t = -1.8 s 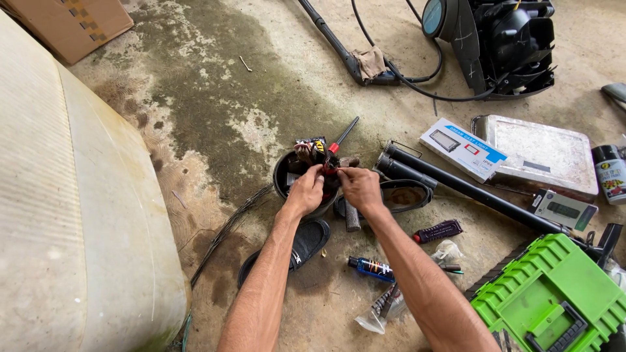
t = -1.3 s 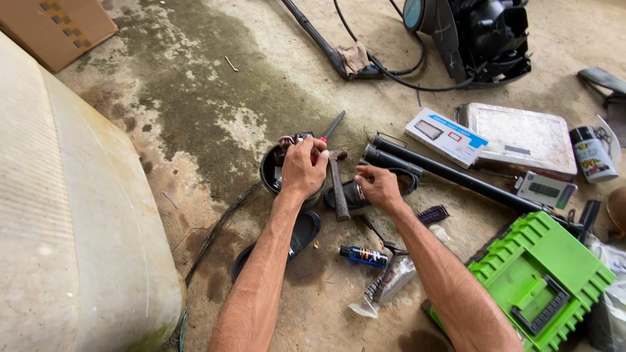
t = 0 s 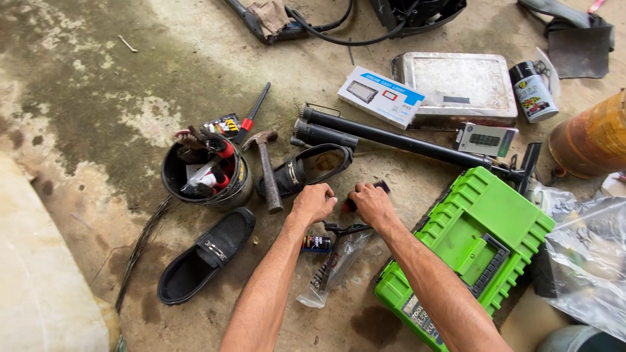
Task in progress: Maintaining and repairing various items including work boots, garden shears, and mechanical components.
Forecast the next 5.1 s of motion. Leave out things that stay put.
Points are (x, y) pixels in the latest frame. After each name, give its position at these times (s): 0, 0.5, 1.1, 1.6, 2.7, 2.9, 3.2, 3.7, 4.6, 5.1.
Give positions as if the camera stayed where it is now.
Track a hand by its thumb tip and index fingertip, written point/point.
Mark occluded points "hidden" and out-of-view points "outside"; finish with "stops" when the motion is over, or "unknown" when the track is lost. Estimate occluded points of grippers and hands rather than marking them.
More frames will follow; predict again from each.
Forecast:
round hairbrush with red tip: (364, 197) (317, 174) (194, 162) (207, 166) (226, 184) (226, 184) (217, 182) (218, 176) (218, 167) (218, 167)
left hand: (334, 200)/(330, 197) (323, 194)/(314, 180) (207, 163)/(198, 146) (221, 170)/(215, 156) (230, 216)/(220, 204) (226, 211)/(223, 206) (216, 202)/(211, 182) (215, 185)/(205, 152) (220, 202)/(224, 190) (219, 210)/(225, 201)
right hand: (359, 209)/(352, 197) (314, 172)/(321, 159) (199, 166)/(207, 137) (203, 167)/(207, 152) (242, 195)/(249, 175) (239, 210)/(247, 174) (210, 189)/(212, 176) (206, 152)/(216, 147) (223, 202)/(226, 191) (230, 212)/(231, 202)

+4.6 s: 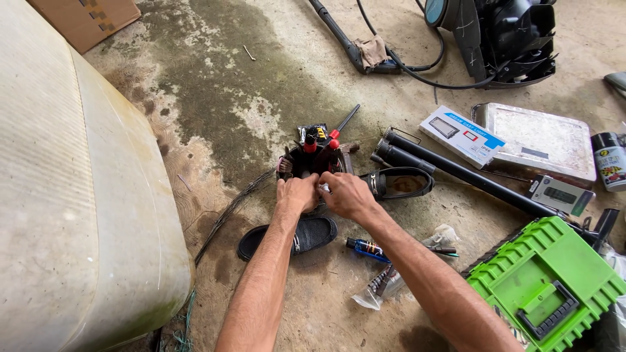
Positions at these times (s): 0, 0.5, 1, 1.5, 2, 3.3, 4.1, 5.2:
blue bottle with black cap: (368, 248) (368, 248) (368, 248) (368, 248) (368, 248) (370, 246) (299, 184) hidden
gray bottle with black cap: hidden hidden (302, 184) (305, 175) (311, 171) (303, 167) stops
left hand: (311, 193)/(315, 184) (310, 199)/(314, 193) (305, 187)/(301, 177) (303, 184)/(299, 168) (310, 178)/(306, 172) (368, 256)/(362, 234) (310, 189)/(298, 176) (317, 176)/(309, 165)
right hand: (322, 192)/(324, 183) (322, 202)/(322, 195) (316, 193)/(321, 189) (316, 170)/(317, 168) (333, 163)/(333, 159) (378, 252)/(372, 231) (308, 195)/(308, 184) (347, 191)/(347, 169)

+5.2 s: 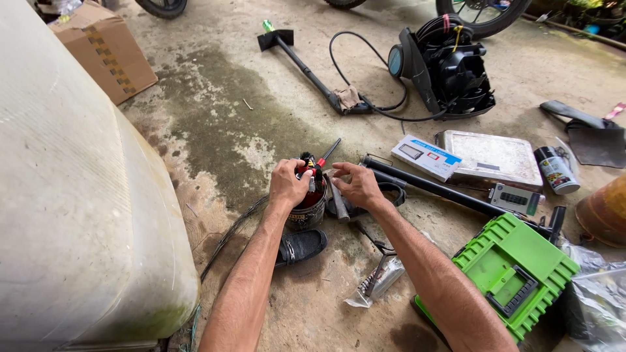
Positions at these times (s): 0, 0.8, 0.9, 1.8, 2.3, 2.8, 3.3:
small black printed packet: (302, 158) (302, 158) (302, 158) (302, 158) (295, 161) (283, 159) (262, 127)
long black lighter with red collar: (327, 154) (327, 154) (327, 154) (327, 154) (324, 154) (308, 144) (305, 117)
left hand: (310, 171)/(303, 163) (274, 142)/(269, 138) (270, 147)/(264, 143) (284, 164)/(284, 152) (284, 169)/(282, 161) (271, 155)/(270, 160) (247, 128)/(249, 132)
right hand: (335, 181)/(334, 165) (327, 134)/(331, 130) (322, 139)/(324, 135) (321, 158)/(309, 148) (309, 154)/(304, 152) (302, 131)/(299, 128) (301, 88)/(302, 89)

